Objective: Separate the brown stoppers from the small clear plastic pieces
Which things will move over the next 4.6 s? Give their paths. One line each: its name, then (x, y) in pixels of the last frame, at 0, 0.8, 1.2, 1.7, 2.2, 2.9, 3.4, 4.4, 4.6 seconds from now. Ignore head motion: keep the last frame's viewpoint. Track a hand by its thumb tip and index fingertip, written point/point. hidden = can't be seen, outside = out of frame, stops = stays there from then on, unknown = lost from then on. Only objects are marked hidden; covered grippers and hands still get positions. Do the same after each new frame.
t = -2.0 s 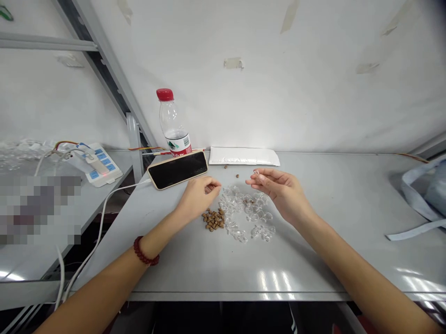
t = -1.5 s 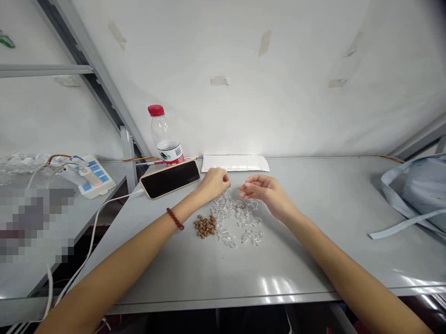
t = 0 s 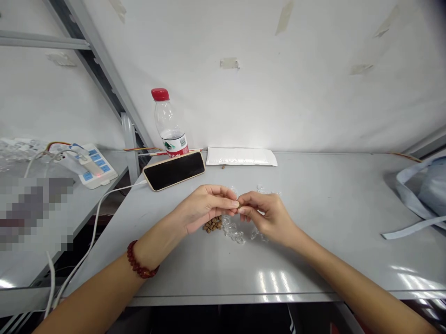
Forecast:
left hand: (240, 205)/(237, 201) (220, 217)/(221, 221) (217, 216)/(220, 221) (220, 213)/(221, 215) (232, 200)/(231, 199) (237, 194)/(240, 193) (242, 204)/(248, 193) (217, 207)/(218, 209) (218, 209)/(218, 214)
right hand: (241, 206)/(236, 212) (254, 187)/(248, 190) (266, 187)/(258, 187) (265, 184)/(262, 185) (260, 192)/(260, 194) (241, 199)/(238, 197) (242, 197)/(238, 198) (254, 187)/(249, 192) (272, 181)/(263, 183)

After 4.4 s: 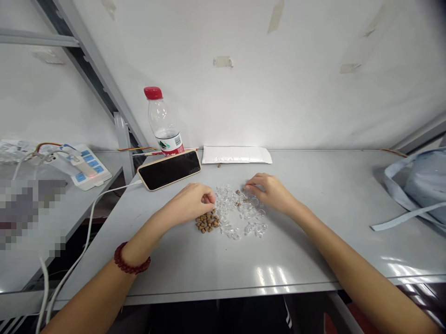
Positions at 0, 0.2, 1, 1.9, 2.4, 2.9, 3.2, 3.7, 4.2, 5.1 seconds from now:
small clear plastic piece: hidden hidden hidden (241, 200) (244, 205) (244, 207) (241, 206) (251, 182) hidden hidden
left hand: (213, 205)/(214, 207) (214, 207)/(215, 212) (218, 207)/(218, 208) (236, 200)/(238, 200) (238, 204)/(248, 211) (243, 216)/(247, 210) (241, 214)/(246, 207) (211, 180)/(213, 183) (203, 200)/(205, 206) (200, 210)/(202, 214)
right hand: (250, 185)/(245, 190) (267, 179)/(258, 181) (268, 187)/(266, 189) (243, 204)/(242, 204) (242, 212)/(244, 211) (243, 212)/(243, 211) (241, 209)/(239, 210) (253, 182)/(252, 187) (259, 188)/(252, 189) (254, 197)/(248, 202)

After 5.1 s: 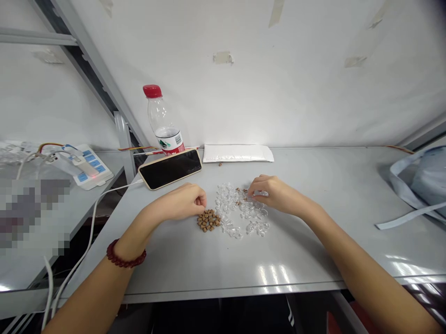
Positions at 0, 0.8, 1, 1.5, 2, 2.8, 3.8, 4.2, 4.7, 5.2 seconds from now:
small clear plastic piece: hidden (248, 189) (247, 190) (239, 207) (241, 209) (238, 202) hidden hidden hidden hidden
left hand: (201, 209)/(203, 213) (208, 202)/(208, 207) (217, 200)/(218, 202) (236, 202)/(239, 204) (240, 203)/(246, 207) (238, 209)/(242, 206) (202, 207)/(205, 211) (203, 213)/(206, 215) (211, 214)/(211, 214) (214, 212)/(212, 215)
right hand: (255, 196)/(249, 200) (255, 191)/(249, 191) (251, 191)/(248, 193) (239, 210)/(242, 210) (240, 212)/(242, 213) (239, 205)/(238, 209) (265, 185)/(262, 187) (270, 188)/(269, 186) (272, 187)/(267, 188) (273, 201)/(273, 200)

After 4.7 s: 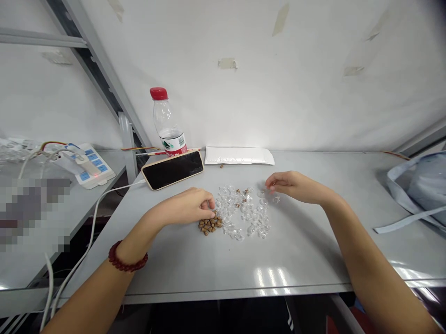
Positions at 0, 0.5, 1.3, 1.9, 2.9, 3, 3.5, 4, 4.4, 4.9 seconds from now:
small clear plastic piece: hidden hidden (272, 194) (245, 187) (243, 196) (242, 197) (243, 198) (245, 200) (257, 190) hidden
left hand: (213, 215)/(213, 215) (216, 213)/(214, 216) (214, 208)/(211, 213) (240, 197)/(241, 199) (236, 195)/(238, 196) (236, 196)/(239, 197) (243, 206)/(244, 198) (245, 213)/(241, 205) (223, 188)/(222, 190) (215, 212)/(215, 216)
right hand: (273, 190)/(269, 191) (275, 204)/(274, 203) (279, 204)/(276, 204) (250, 187)/(249, 184) (245, 196)/(242, 198) (245, 198)/(241, 200) (242, 200)/(238, 202) (243, 204)/(243, 207) (260, 191)/(260, 196) (266, 203)/(265, 201)

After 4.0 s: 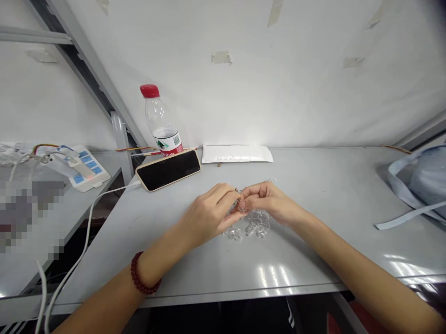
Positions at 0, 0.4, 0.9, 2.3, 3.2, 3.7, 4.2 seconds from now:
small clear plastic piece: (242, 199) (255, 188) hidden hidden hidden hidden hidden
left hand: (242, 212)/(238, 205) (220, 188)/(219, 189) (212, 212)/(213, 216) (219, 211)/(221, 214) (232, 195)/(234, 194) (239, 204)/(237, 193) (234, 204)/(237, 196)
right hand: (240, 204)/(240, 207) (258, 189)/(258, 194) (264, 202)/(264, 200) (243, 195)/(241, 192) (239, 195)/(235, 196) (239, 197)/(238, 193) (235, 201)/(238, 193)

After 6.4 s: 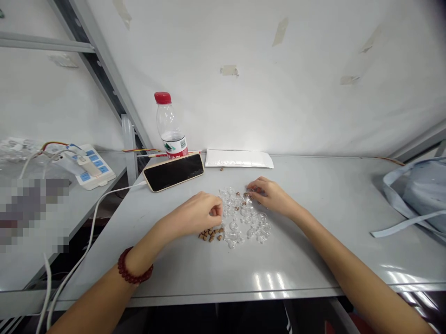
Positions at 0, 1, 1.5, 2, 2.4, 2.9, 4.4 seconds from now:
small clear plastic piece: hidden (242, 203) (240, 204) (250, 192) hidden hidden hidden
small brown stopper: hidden (238, 206) (236, 206) (231, 199) (231, 201) hidden hidden
left hand: (217, 218)/(217, 223) (237, 209)/(236, 210) (238, 207)/(237, 208) (233, 201)/(231, 202) (232, 205)/(231, 206) (240, 212)/(238, 213) (216, 223)/(217, 230)
right hand: (250, 192)/(247, 192) (244, 204)/(241, 202) (242, 207)/(239, 208) (253, 192)/(249, 195) (251, 208)/(247, 210) (242, 213)/(237, 213) (245, 213)/(237, 216)

